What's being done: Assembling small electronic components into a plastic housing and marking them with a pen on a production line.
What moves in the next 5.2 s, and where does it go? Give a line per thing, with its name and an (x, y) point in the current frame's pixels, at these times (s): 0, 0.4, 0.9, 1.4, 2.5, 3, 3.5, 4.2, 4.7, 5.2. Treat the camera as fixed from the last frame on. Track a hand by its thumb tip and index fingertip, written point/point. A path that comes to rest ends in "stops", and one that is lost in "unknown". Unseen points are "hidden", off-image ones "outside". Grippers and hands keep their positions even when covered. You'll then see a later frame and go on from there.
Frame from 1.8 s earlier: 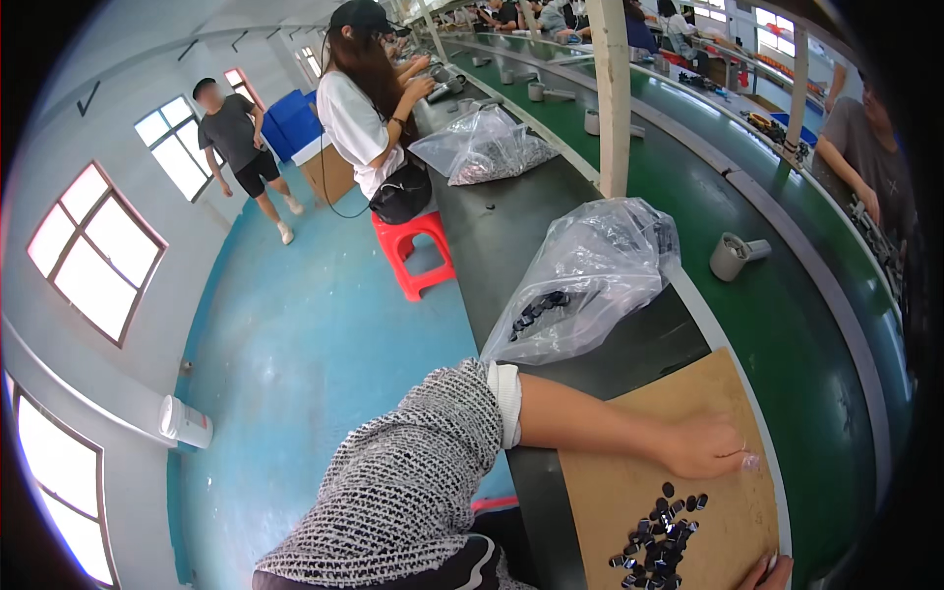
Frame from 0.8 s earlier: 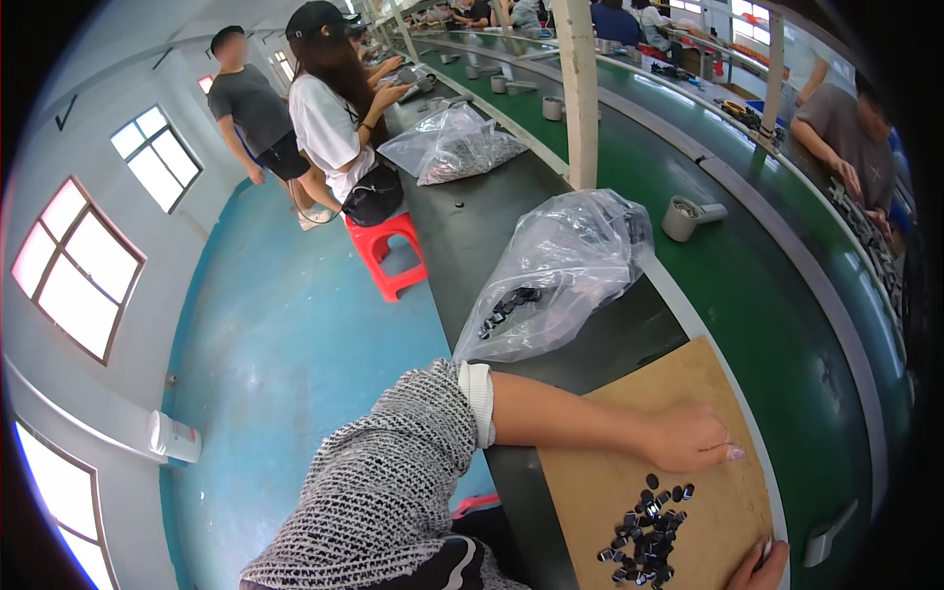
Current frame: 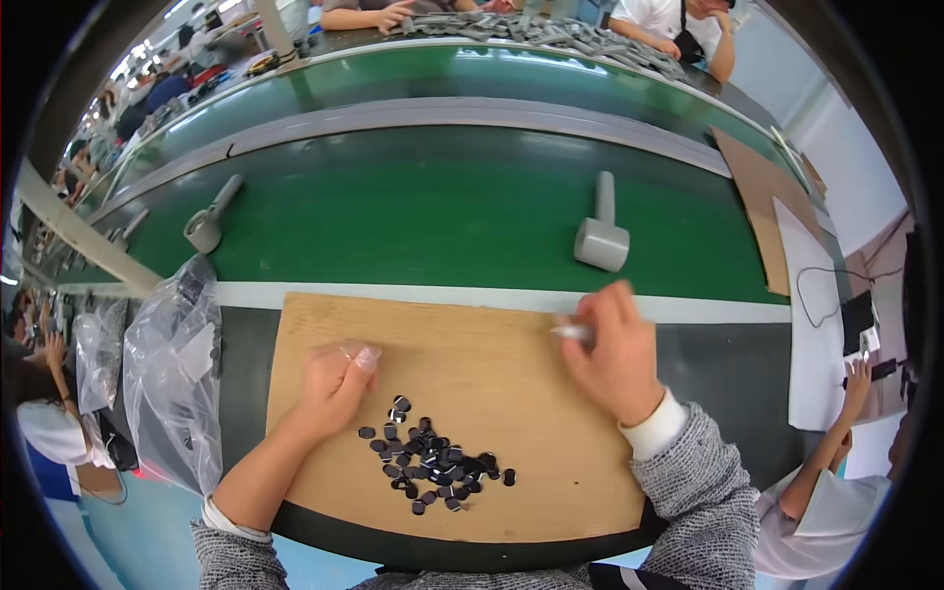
grey plastic fan housing: (602, 232) (511, 247) (331, 296) (376, 333) (414, 337) (406, 334) (415, 337) (413, 334) (352, 340) (409, 203)
small white pen tool: (572, 332) (518, 356) (439, 387) (447, 358) (428, 366) (440, 344) (424, 359) (456, 339) (401, 334) (460, 287)
black oval button cap: hidden hidden hidden (410, 365) (388, 360) (392, 359) (400, 363) (395, 362) hidden hidden
left hand: (369, 350)/(365, 389) (374, 344)/(394, 342) (282, 280)/(336, 295) (332, 311)/(371, 318) (369, 337)/(398, 334) (376, 365)/(396, 331) (377, 373)/(400, 332) (375, 365)/(392, 336) (327, 342)/(374, 321) (333, 315)/(363, 296)
right hand: (578, 317)/(589, 304) (519, 292)/(507, 236) (427, 395)/(419, 383) (425, 380)/(417, 373) (418, 366)/(399, 356) (447, 357)/(452, 354) (457, 369)/(450, 358) (415, 379)/(419, 360) (367, 371)/(369, 349) (421, 180)/(440, 209)

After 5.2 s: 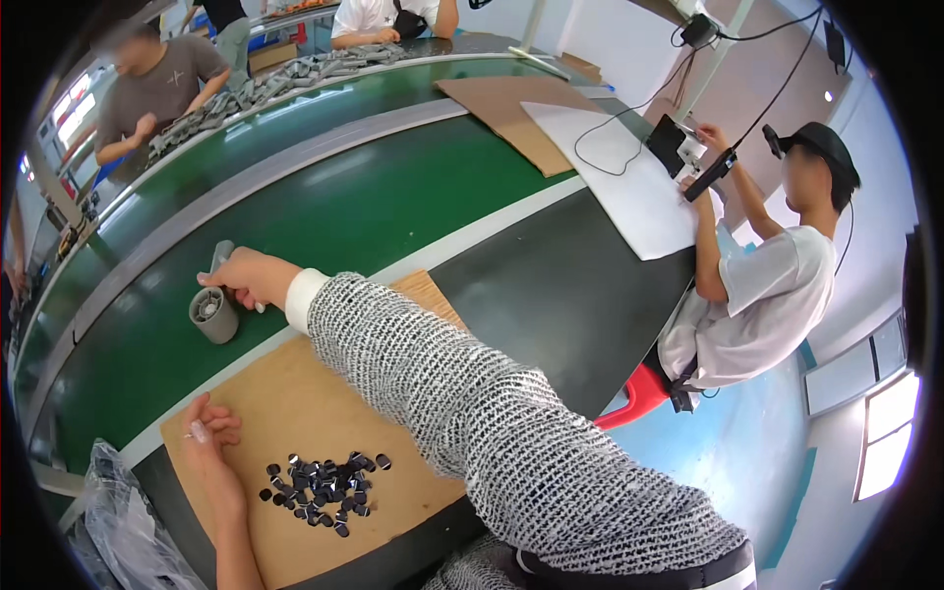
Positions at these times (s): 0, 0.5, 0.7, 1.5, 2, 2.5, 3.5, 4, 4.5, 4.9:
grey plastic fan housing: (215, 302) (181, 316) stops
small white pen tool: (261, 343) (286, 298) (278, 293) (306, 283) (304, 286) (309, 287) (317, 286) stops
clear plastic bag of black caps: (125, 531) (125, 531) (125, 531) (129, 559) hidden (101, 541) (163, 579) (184, 586) (166, 585) (156, 582)
handful of black caps: hidden hidden hidden hidden hidden hidden hidden hidden (140, 496) (118, 518)
left hand: (191, 419)/(207, 394) (205, 419)/(219, 407) (197, 425)/(207, 413) unknown
right hand: (201, 279)/(227, 293) (311, 301)/(309, 288) (301, 304)/(299, 294) (312, 290)/(322, 283) stops

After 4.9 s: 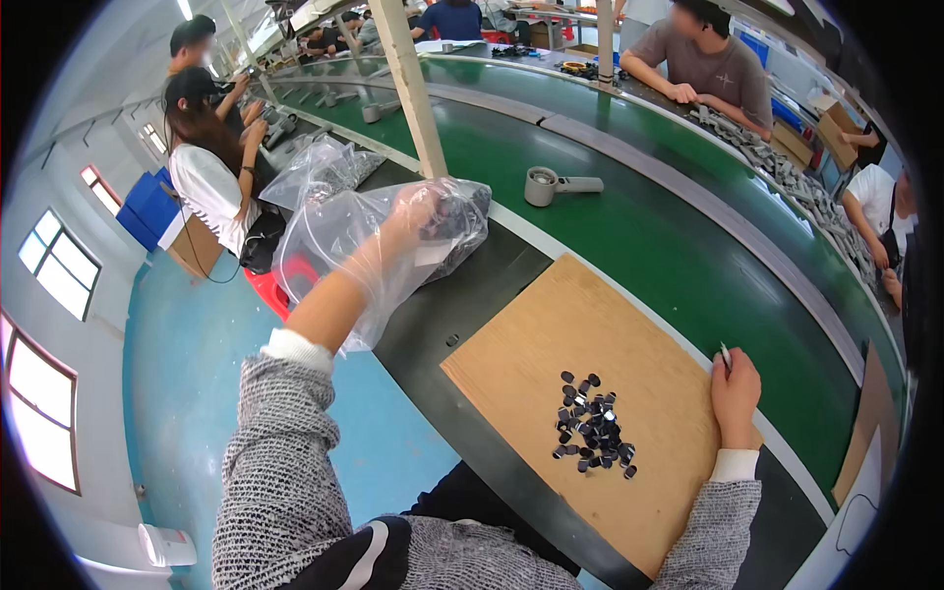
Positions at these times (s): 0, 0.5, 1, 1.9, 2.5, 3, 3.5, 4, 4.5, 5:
handful of black caps: (428, 209) (283, 366) (604, 351) (640, 363) (627, 360) stops
pile of black oval caps: (593, 428) (593, 428) (593, 428) (593, 428) (593, 428) (593, 428) (593, 428) (593, 428) (593, 428) (617, 387)
left hand: (437, 205)/(438, 199) (273, 331)/(282, 334) (624, 340)/(623, 353) (658, 381)/(657, 374) (633, 384)/(616, 367) (479, 307)/(465, 312) (478, 311)/(470, 316) (619, 327)/(618, 318) (558, 541)/(606, 518) (602, 456)/(639, 433)

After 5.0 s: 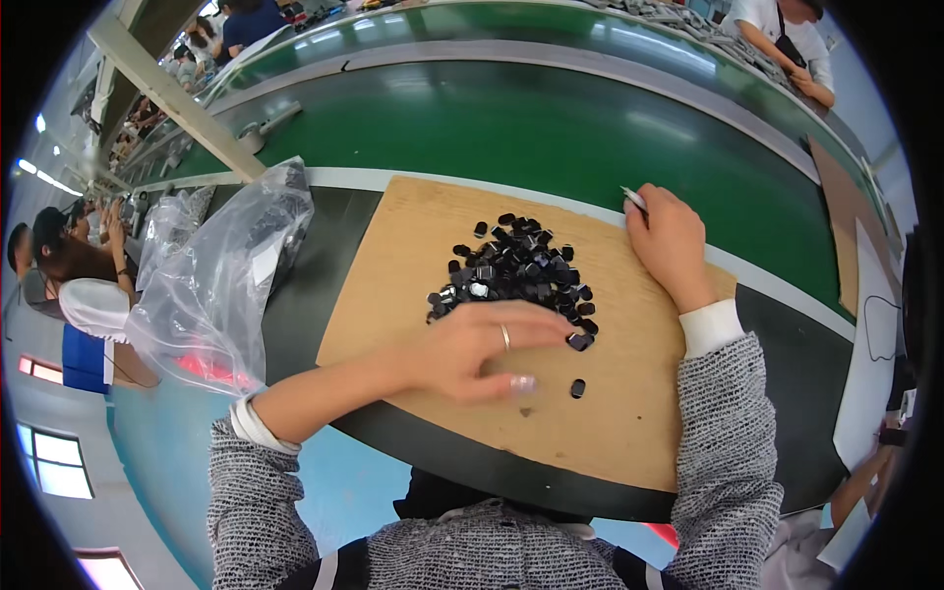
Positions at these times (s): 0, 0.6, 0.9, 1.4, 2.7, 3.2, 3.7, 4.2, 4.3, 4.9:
small white pen tool: (634, 198) (635, 206) (641, 207) stops
pile of black oval caps: (509, 295) (513, 295) (505, 277) (500, 269) (491, 264) stops
left hand: (530, 383)/(565, 337) (598, 393)/(631, 348) (581, 398)/(621, 353) (479, 360)/(517, 315) (354, 177)/(360, 217) (370, 175)/(375, 219) (374, 177)/(381, 217) (376, 175)/(385, 216) stops
right hand: (634, 206)/(644, 206) (641, 214)/(648, 212) (645, 214)/(652, 213) stops

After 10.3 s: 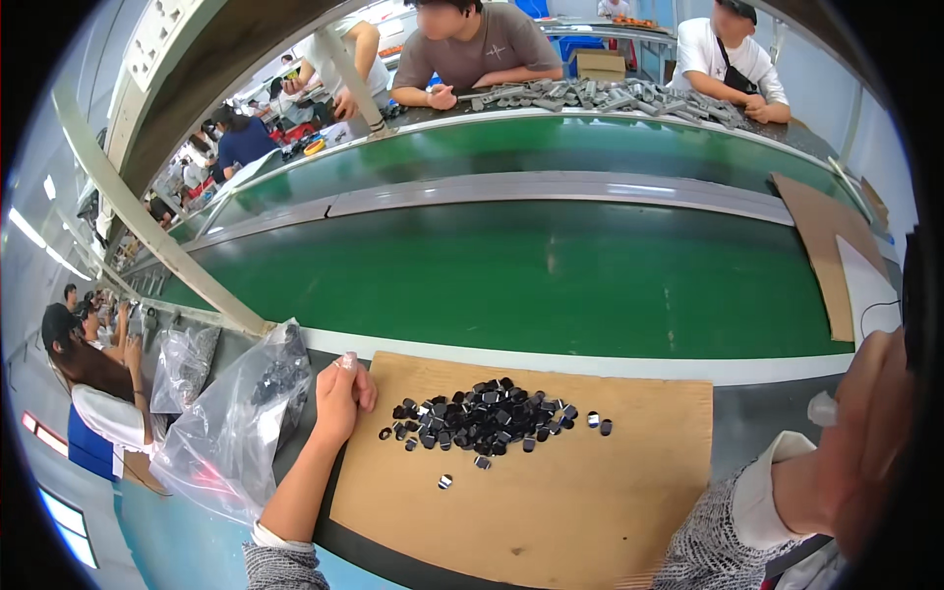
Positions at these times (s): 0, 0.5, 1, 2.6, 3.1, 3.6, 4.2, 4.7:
small white pen tool: (822, 409) (828, 360) (794, 355) hidden (784, 472) hidden hidden hidden
right hand: (860, 458)/(870, 426) (873, 413)/(880, 372) (862, 405)/(867, 343) unknown

